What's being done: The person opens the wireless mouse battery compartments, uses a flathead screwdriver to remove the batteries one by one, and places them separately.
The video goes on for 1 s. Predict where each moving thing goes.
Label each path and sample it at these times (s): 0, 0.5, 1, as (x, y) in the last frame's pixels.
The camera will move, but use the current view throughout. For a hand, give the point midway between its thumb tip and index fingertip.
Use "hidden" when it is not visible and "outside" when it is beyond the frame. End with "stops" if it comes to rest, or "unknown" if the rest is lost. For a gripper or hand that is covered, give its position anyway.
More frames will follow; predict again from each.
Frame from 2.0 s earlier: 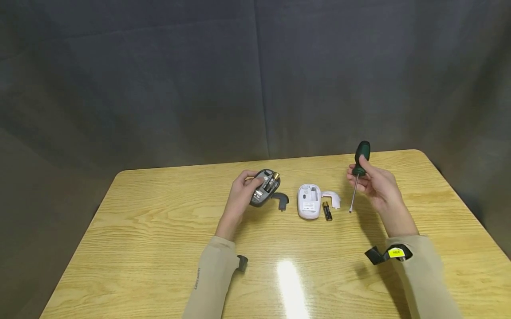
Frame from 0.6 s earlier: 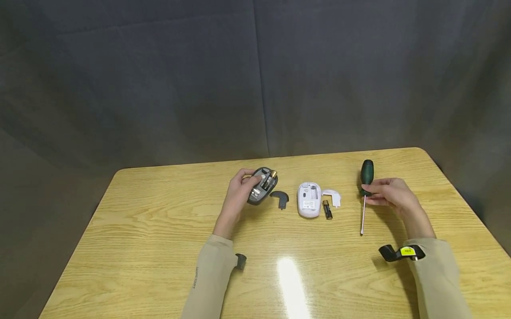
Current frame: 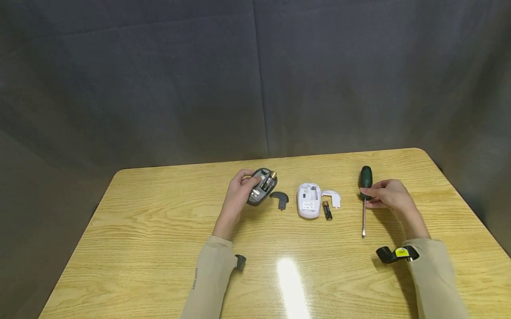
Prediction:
right hand: (357, 189) (367, 179) (346, 155)

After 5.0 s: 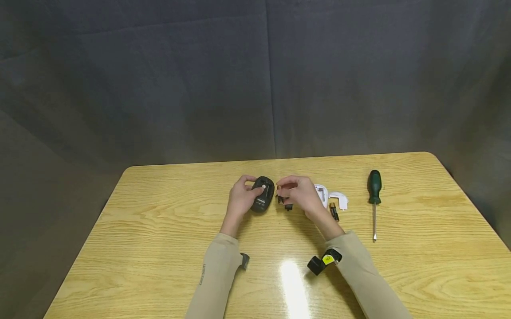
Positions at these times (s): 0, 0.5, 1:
black and gold battery: (279, 195) (278, 204) (276, 209)
right hand: (277, 187) (275, 198) (273, 205)

